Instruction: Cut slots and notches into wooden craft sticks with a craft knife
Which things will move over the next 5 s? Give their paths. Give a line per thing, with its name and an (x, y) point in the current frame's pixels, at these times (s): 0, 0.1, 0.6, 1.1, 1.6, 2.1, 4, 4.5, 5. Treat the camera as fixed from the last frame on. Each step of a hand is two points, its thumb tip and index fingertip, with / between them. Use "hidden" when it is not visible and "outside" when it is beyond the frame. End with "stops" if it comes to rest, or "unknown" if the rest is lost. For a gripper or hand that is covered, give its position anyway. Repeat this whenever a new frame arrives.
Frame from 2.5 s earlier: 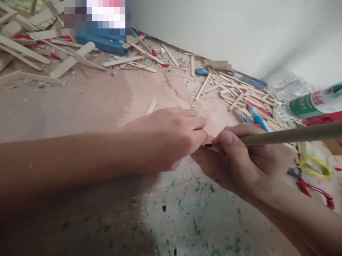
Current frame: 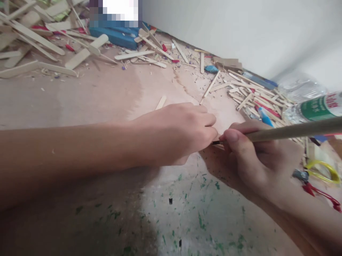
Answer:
craft knife with olive handle: (273, 134) (280, 133) (294, 139) (286, 141) (279, 143) (268, 132) hidden hidden (227, 167)
flat wooden craft stick: (217, 146) (217, 147) (214, 146) (217, 148) (218, 148) (219, 146) (218, 171) (212, 171) (214, 170)
left hand: (190, 136)/(193, 144) (192, 136)/(191, 145) (196, 133)/(187, 147) (191, 134)/(188, 145) (188, 135)/(192, 145) (190, 139)/(191, 146) (211, 153)/(190, 171) (193, 153)/(187, 172) (192, 147)/(188, 171)
right hand: (221, 130)/(219, 144) (220, 132)/(219, 145) (236, 127)/(224, 143) (236, 132)/(224, 145) (232, 132)/(220, 143) (230, 127)/(221, 142) unknown

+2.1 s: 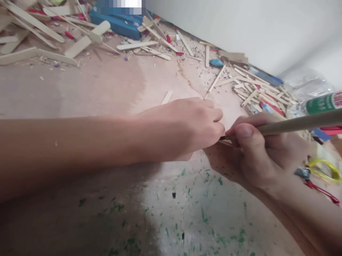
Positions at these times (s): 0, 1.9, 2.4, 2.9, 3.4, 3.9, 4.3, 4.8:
craft knife with olive handle: (279, 127) hidden hidden (232, 162) (230, 164) (230, 166) (228, 167) (232, 166)
flat wooden craft stick: (224, 142) (224, 167) (216, 167) (218, 165) (219, 163) (218, 163) (218, 164) (219, 167)
left hand: (194, 135)/(195, 141) (217, 148)/(194, 166) (198, 148)/(191, 167) (197, 142)/(192, 165) (209, 145)/(194, 165) (211, 156)/(190, 171) (199, 156)/(179, 180) (195, 165)/(176, 184)

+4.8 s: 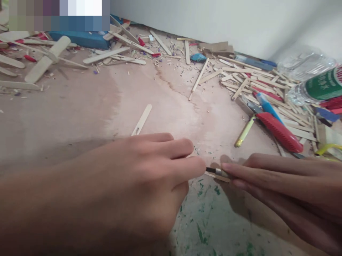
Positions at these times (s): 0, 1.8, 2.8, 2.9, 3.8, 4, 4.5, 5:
craft knife with olive handle: (226, 174) (224, 174) (222, 167) (222, 167) (227, 166) (221, 167) (253, 142) (246, 146)
flat wooden craft stick: (211, 176) (209, 173) (200, 164) (199, 164) (200, 167) (200, 166) (200, 165) (200, 153)
left hand: (182, 179)/(167, 201) (184, 178)/(159, 204) (181, 153)/(177, 171) (180, 152)/(176, 172) (171, 156)/(178, 179) (173, 152)/(180, 174) (178, 151)/(178, 173) (186, 145)/(180, 163)
right hand: (244, 179)/(209, 158) (258, 187)/(219, 168) (244, 174)/(217, 166) (247, 175)/(216, 167) (220, 171)/(202, 167) (232, 170)/(206, 166) (230, 140)/(215, 141) (237, 145)/(218, 145)

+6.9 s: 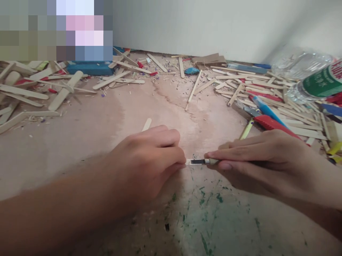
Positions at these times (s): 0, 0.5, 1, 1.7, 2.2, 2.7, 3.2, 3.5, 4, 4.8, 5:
craft knife with olive handle: (219, 162) (223, 164) (231, 157) (218, 163) (216, 163) (228, 160) (219, 163) (214, 164) (213, 163) (213, 159) (215, 158)
left hand: (175, 152)/(172, 175) (177, 151)/(174, 174) (183, 159)/(182, 175) (182, 153)/(185, 170) (174, 151)/(180, 171) (174, 149)/(180, 172) (175, 150)/(181, 171) (169, 154)/(171, 181) (159, 161)/(173, 182) (161, 160)/(174, 181) (164, 157)/(176, 179)
right hand: (215, 164)/(194, 168) (216, 170)/(200, 173) (222, 162)/(212, 173) (226, 170)/(200, 163) (215, 168)/(200, 171) (214, 171)/(199, 168) (219, 168)/(198, 166) (233, 177)/(208, 168) (242, 184)/(206, 164) (218, 162)/(208, 159) (218, 163)/(202, 163)

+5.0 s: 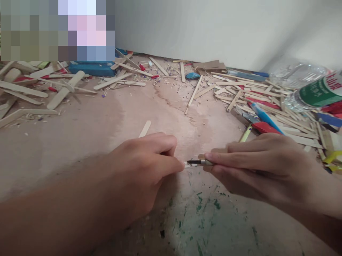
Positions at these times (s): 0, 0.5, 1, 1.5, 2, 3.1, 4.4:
craft knife with olive handle: (213, 164) (210, 164) (221, 166) (212, 165) (211, 166) hidden (228, 169)
left hand: (162, 160)/(173, 183) (175, 170)/(182, 174) (163, 162)/(175, 182) (162, 148)/(173, 170) (171, 180)/(162, 204) (177, 185)/(161, 199) (172, 176)/(171, 190)
right hand: (216, 168)/(200, 167) (216, 173)/(201, 166) (208, 168)/(202, 181) (214, 170)/(199, 163) (214, 173)/(199, 168) unknown

